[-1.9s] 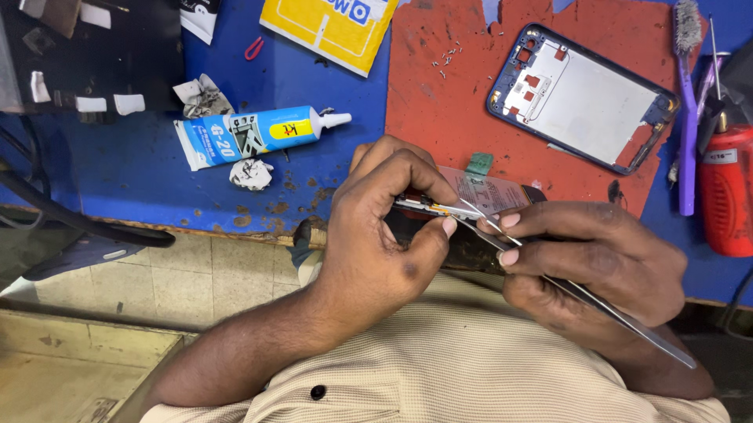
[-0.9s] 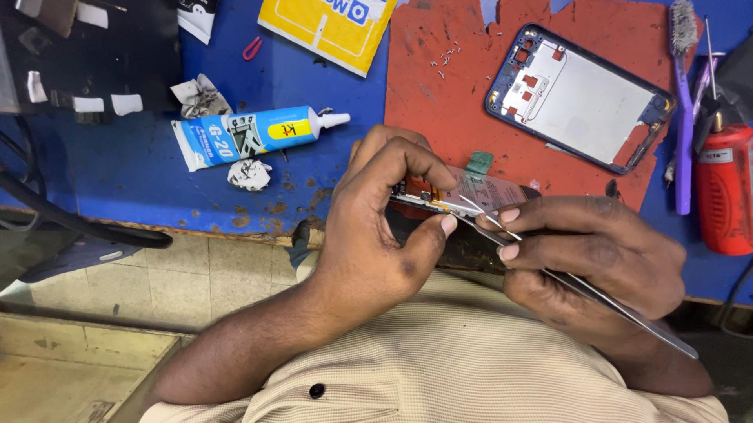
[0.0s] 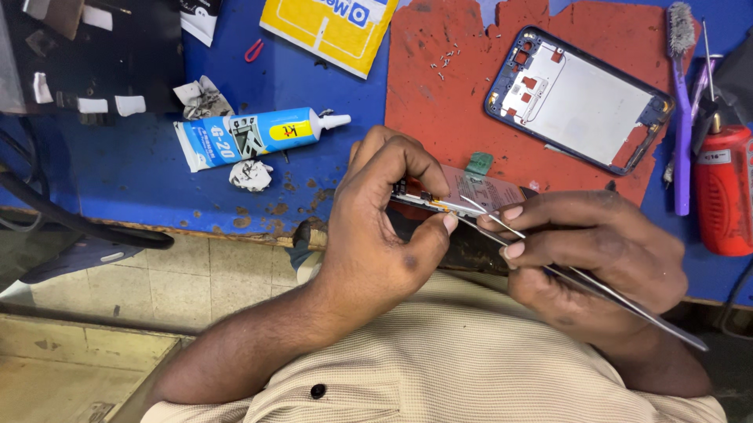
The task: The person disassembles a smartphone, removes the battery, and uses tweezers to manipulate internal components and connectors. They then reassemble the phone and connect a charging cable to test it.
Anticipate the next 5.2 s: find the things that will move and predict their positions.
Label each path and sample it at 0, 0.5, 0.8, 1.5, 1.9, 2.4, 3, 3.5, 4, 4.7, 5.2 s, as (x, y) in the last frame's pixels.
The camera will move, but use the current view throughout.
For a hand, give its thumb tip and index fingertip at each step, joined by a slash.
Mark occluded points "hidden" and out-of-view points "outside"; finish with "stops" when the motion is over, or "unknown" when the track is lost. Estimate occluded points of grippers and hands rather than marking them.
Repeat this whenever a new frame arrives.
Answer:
metal tweezers: (585, 278) (607, 273) (626, 271) (705, 152) (539, 123) (508, 129) (505, 132) (510, 127) (499, 132) (518, 126) (508, 132)
left hand: (439, 217)/(429, 194) (443, 217)/(432, 198) (449, 214)/(440, 190) (455, 212)/(439, 182) (460, 209)/(430, 187) (459, 212)/(433, 191) (461, 212)/(437, 191) (462, 214)/(437, 192) stops
right hand: (509, 249)/(526, 244) (526, 233)/(550, 234) (545, 234)/(570, 232) (549, 193)/(550, 180) (500, 197)/(503, 180) (497, 207)/(508, 193) (495, 210)/(512, 200) (496, 204)/(508, 197) (493, 213)/(511, 198) (494, 198)/(505, 193) (486, 206)/(504, 202)

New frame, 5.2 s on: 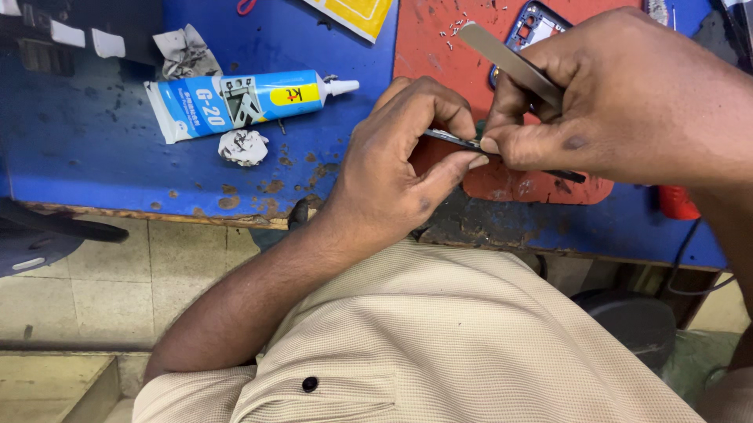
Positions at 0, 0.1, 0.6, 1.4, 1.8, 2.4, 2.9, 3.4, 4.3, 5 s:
phone body with display and battery: (482, 148) (482, 149) (500, 156) (491, 156) (489, 155) (506, 146) (503, 138) (498, 136) (501, 144) (503, 142)
metal tweezers: (524, 73) (520, 75) (539, 68) (531, 83) (519, 86) (563, 31) (621, 91) (685, 156) (628, 176) (627, 172)
left hand: (478, 158)/(457, 137) (475, 159)/(457, 136) (480, 159)/(458, 136) (478, 162)/(459, 141) (477, 163)/(460, 139) (480, 153)/(460, 129) (469, 137)/(465, 109) (464, 135)/(462, 103) (479, 150)/(473, 129) (483, 148)/(476, 131)
right hand: (500, 148)/(516, 144) (505, 152)/(519, 144) (498, 146)/(504, 142) (510, 156)/(512, 141) (505, 160)/(516, 139) (536, 118)/(533, 110) (657, 110)/(632, 111) (685, 145)/(642, 125) (538, 145)/(558, 147) (544, 146)/(556, 140)

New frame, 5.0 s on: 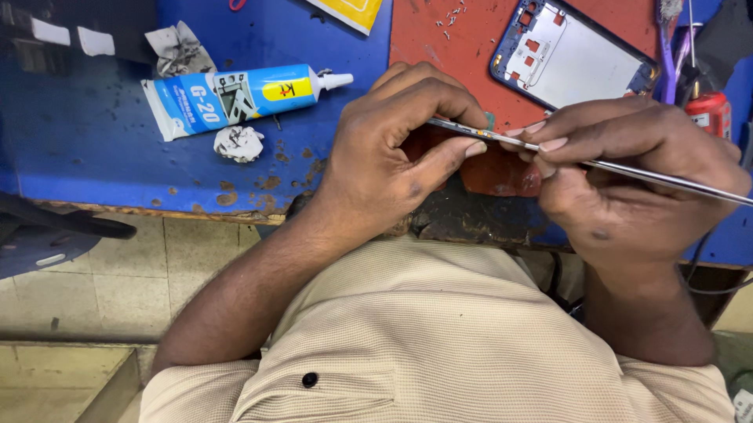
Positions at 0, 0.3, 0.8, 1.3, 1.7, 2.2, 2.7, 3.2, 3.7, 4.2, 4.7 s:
phone body with display and battery: (499, 139) (497, 139) (497, 138) (498, 139) (500, 135) (500, 143) (514, 145) (532, 144) (529, 141) (531, 137) (529, 133)
metal tweezers: (629, 172) (629, 168) (631, 169) (632, 178) (637, 156) (683, 150) outside outside (740, 106) (703, 68) (627, 24)
left hand: (477, 145)/(469, 127) (475, 145)/(470, 124) (476, 146)/(468, 124) (475, 146)/(471, 125) (476, 144)/(467, 126) (470, 144)/(465, 125) (478, 149)/(474, 126) (488, 150)/(491, 123) (489, 151)/(488, 122) (491, 151)/(492, 121) (489, 147)/(483, 122)
right hand: (542, 143)/(553, 137) (547, 145)/(560, 142) (541, 140)/(559, 140) (528, 145)/(554, 142) (555, 136)/(575, 139) (651, 149)/(663, 142) outside outside (669, 75)/(708, 69) (651, 55)/(678, 52) (650, 29)/(631, 37)

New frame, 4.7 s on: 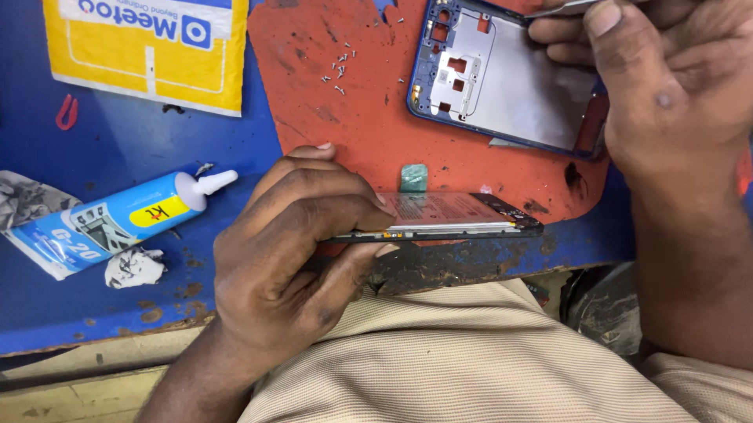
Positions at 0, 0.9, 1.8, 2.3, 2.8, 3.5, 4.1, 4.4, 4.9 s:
phone body with display and battery: (438, 219) (438, 223) (433, 223) (425, 249) (406, 272) (406, 270) (408, 276) (405, 271) (396, 267)
metal tweezers: (576, 6) (658, 41) (638, 71) (649, 242) (588, 368) (585, 366) (586, 365) (586, 389) (581, 379)
left hand: (390, 244)/(373, 217) (387, 244)/(376, 219) (387, 248)/(375, 219) (385, 265)/(370, 240) (373, 278)/(362, 254) (376, 279)/(362, 254) (377, 282)/(362, 259) (373, 281)/(359, 258) (367, 268)/(337, 200)
right hand: (608, 11)/(585, 21) (604, 50)/(603, 54) (581, 62)/(580, 47) (579, 216)/(599, 208) (456, 290)/(477, 308) (451, 287)/(477, 304) (456, 295)/(464, 314) (445, 289)/(468, 312) (529, 241)/(538, 231)

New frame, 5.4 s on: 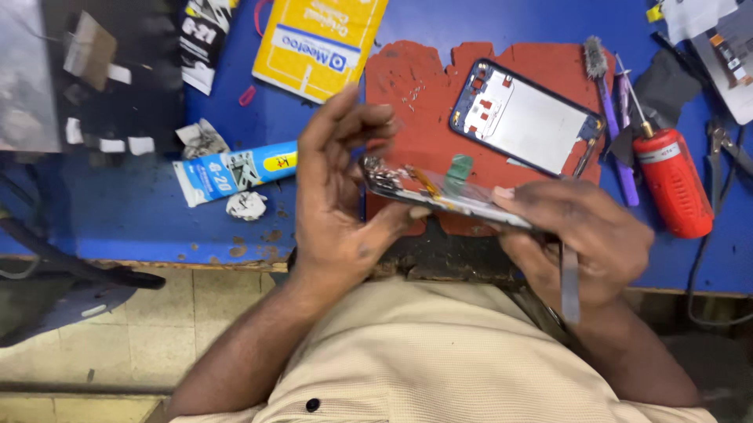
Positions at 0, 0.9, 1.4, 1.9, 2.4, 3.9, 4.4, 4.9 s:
phone body with display and battery: (456, 200) (359, 166) (375, 176) (398, 170) (401, 176) (396, 179) (407, 165) (408, 162)
blue phone housing frame: (526, 121) (526, 121) (534, 128) (525, 185) (517, 177) (496, 131) (423, 153) (423, 153)
metal tweezers: (568, 270) (507, 197) (502, 203) (502, 203) (502, 203) (502, 203) hidden hidden
left hand: (431, 217)/(359, 105) (385, 196)/(335, 104) (402, 212)/(363, 111) (427, 206)/(386, 106) (428, 211)/(388, 100) (395, 231)/(386, 94) (427, 231)/(389, 100) (436, 241)/(395, 104)
right hand: (496, 224)/(510, 193) (500, 200)/(528, 158) (532, 180)/(580, 79) (562, 231)/(580, 119) (535, 230)/(570, 115) (522, 220)/(511, 129) (432, 244)/(433, 164) (425, 258)/(424, 169)

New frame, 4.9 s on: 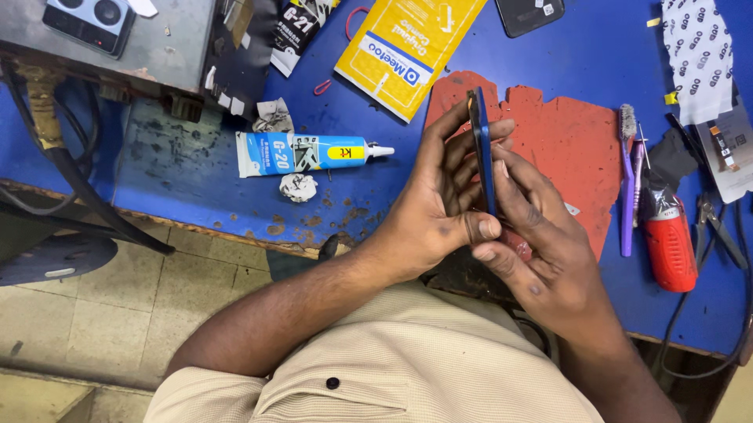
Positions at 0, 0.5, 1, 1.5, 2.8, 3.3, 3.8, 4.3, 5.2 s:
phone body with display and battery: (478, 159) (495, 177) (490, 197) (484, 197) (493, 181) (487, 183) stops
blue phone housing frame: (487, 155) (498, 167) (494, 188) (488, 194) (494, 177) (488, 180) (488, 179) (491, 181) (485, 180)
left hand: (498, 230)/(467, 109) (489, 187)/(452, 97) (471, 184)/(490, 167) (489, 205)/(497, 180) (460, 168)/(465, 137) (458, 169)/(464, 138) (457, 170)/(459, 138) (458, 172)/(459, 140) (461, 169)/(463, 136)
right hand: (473, 250)/(495, 166) (523, 203)/(535, 164) (509, 212)/(513, 176) (506, 215)/(516, 185) (526, 194)/(557, 179) (524, 197)/(551, 178) (523, 198)/(552, 175) (524, 201)/(553, 179) (518, 195)/(544, 177)

